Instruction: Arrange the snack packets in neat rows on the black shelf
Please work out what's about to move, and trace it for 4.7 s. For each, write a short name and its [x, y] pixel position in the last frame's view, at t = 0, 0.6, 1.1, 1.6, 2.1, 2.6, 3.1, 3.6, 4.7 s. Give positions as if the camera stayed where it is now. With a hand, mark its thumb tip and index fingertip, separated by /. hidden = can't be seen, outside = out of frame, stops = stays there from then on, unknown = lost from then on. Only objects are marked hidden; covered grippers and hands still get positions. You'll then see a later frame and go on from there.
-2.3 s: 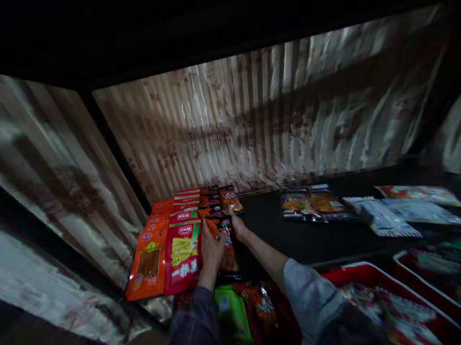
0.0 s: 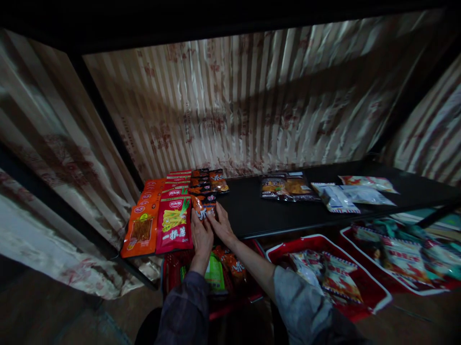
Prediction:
orange and black snack packet: [205, 210] [209, 211] [209, 211] [215, 209] [223, 215] [206, 211] stops
left hand: [204, 219]/[193, 208] [204, 216]/[197, 209] [202, 217]/[197, 210] [209, 220]/[204, 213] [222, 235]/[213, 222] [206, 229]/[197, 215] [208, 224]/[195, 214] [207, 225]/[196, 216] [207, 229]/[196, 218]
right hand: [209, 212]/[213, 201] [212, 212]/[220, 201] [213, 212]/[218, 203] [219, 212]/[227, 203] [227, 214]/[236, 206] [210, 210]/[217, 201] [208, 210]/[212, 201] [207, 210]/[208, 203] [207, 214]/[212, 204]

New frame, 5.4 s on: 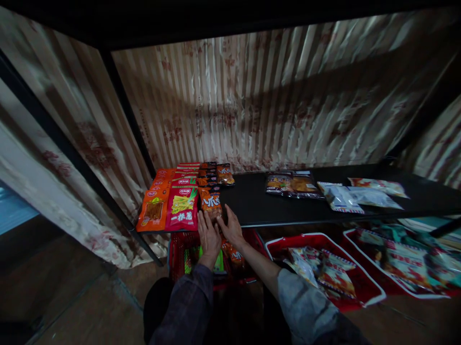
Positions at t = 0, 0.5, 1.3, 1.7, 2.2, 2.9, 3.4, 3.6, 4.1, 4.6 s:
left hand: [214, 225]/[206, 212] [189, 228]/[184, 215] [183, 222]/[177, 212] [181, 223]/[179, 210] [180, 221]/[178, 209] [180, 223]/[179, 209] [180, 221]/[176, 208] [181, 224]/[177, 212] [190, 237]/[186, 224] [187, 237]/[185, 222]
right hand: [219, 217]/[225, 206] [191, 222]/[192, 209] [190, 198]/[193, 195] [189, 199]/[192, 196] [186, 206]/[188, 197] [180, 207]/[179, 198] [179, 219]/[178, 208] [184, 238]/[182, 224] [197, 256]/[192, 243] [180, 218]/[177, 207]

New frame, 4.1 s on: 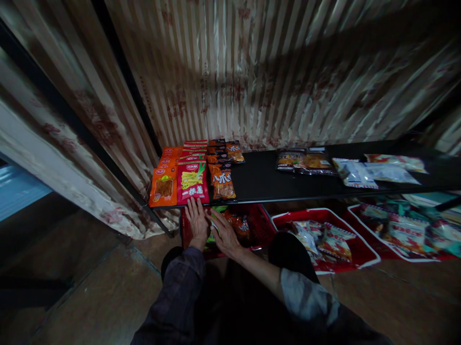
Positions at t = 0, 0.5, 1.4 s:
right hand: [213, 227]/[206, 216] [193, 194]/[189, 183] [184, 178]/[187, 169]

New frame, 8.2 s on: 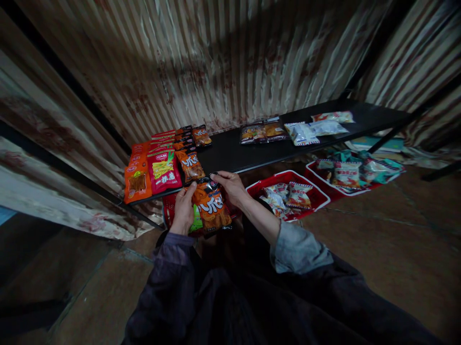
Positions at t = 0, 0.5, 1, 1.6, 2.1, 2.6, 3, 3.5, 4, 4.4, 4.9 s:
orange and black snack packet: [211, 205] [214, 205] [218, 197] [204, 193] [202, 187] [206, 178] [207, 178] [207, 183] [205, 185] [206, 183] [209, 186]
left hand: [196, 183]/[196, 184] [190, 178]/[192, 178] [210, 192]/[210, 187] [196, 183]/[196, 183] [194, 178]/[193, 179] [202, 185]/[201, 183] [211, 196]/[204, 185] [193, 176]/[183, 165] [191, 165]/[188, 162] stops
right hand: [211, 176]/[213, 181] [211, 172]/[214, 176] [215, 164]/[218, 168] [216, 183]/[213, 181] [213, 202]/[215, 196] [215, 196]/[219, 193] [215, 196]/[217, 187] [217, 199]/[218, 186] [222, 201]/[220, 191] [225, 201]/[227, 203] [230, 201]/[228, 201]

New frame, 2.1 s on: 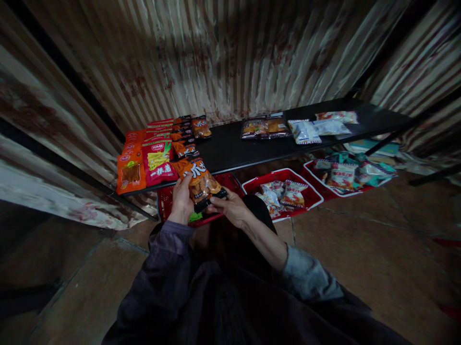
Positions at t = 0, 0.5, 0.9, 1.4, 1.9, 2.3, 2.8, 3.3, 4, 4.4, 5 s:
orange and black snack packet: [200, 182] [204, 173] [205, 173] [204, 178] [203, 181] [204, 178] [207, 182] [207, 181] [208, 191] [210, 193] [196, 187]
left hand: [191, 172]/[190, 173] [199, 180]/[199, 178] [208, 192]/[201, 180] [190, 170]/[180, 158] [188, 159]/[185, 155] [188, 157]/[182, 155] [188, 158]/[184, 157] [188, 162]/[188, 161] [200, 171]/[200, 170] [207, 179]/[204, 174] [188, 173]/[186, 174]
right hand: [210, 199]/[212, 192] [213, 193]/[217, 189] [213, 193]/[215, 183] [215, 196]/[216, 182] [220, 198]/[217, 187] [222, 198]/[225, 199] [228, 198]/[226, 199] [225, 208]/[217, 210] [217, 170]/[216, 172] [214, 165]/[214, 168] [210, 189]/[206, 184]

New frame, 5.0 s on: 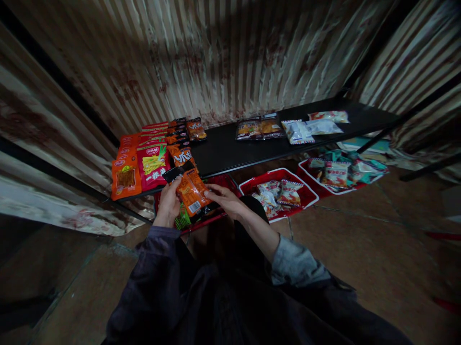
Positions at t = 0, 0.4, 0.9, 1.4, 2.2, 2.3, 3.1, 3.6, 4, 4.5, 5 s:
orange and black snack packet: [191, 191] [191, 192] [193, 192] [200, 190] [208, 195] [208, 197] [206, 190] [214, 182] [218, 177] [219, 156] [211, 131]
left hand: [182, 177]/[181, 178] [182, 176]/[180, 178] [186, 174]/[183, 175] [191, 172]/[192, 175] [195, 179]/[192, 181] [195, 178]/[193, 181] [197, 175]/[196, 178] [214, 194]/[201, 173] [220, 193]/[209, 173] [218, 172]/[210, 160] [211, 149]/[205, 138]
right hand: [205, 193]/[201, 187] [205, 191]/[202, 186] [210, 196]/[197, 186] [198, 211]/[205, 181] [219, 202]/[211, 192] [219, 201]/[210, 193] [216, 198]/[211, 189] [220, 187]/[217, 184] [225, 184]/[223, 179] [225, 163]/[224, 159] [216, 137]/[217, 134]

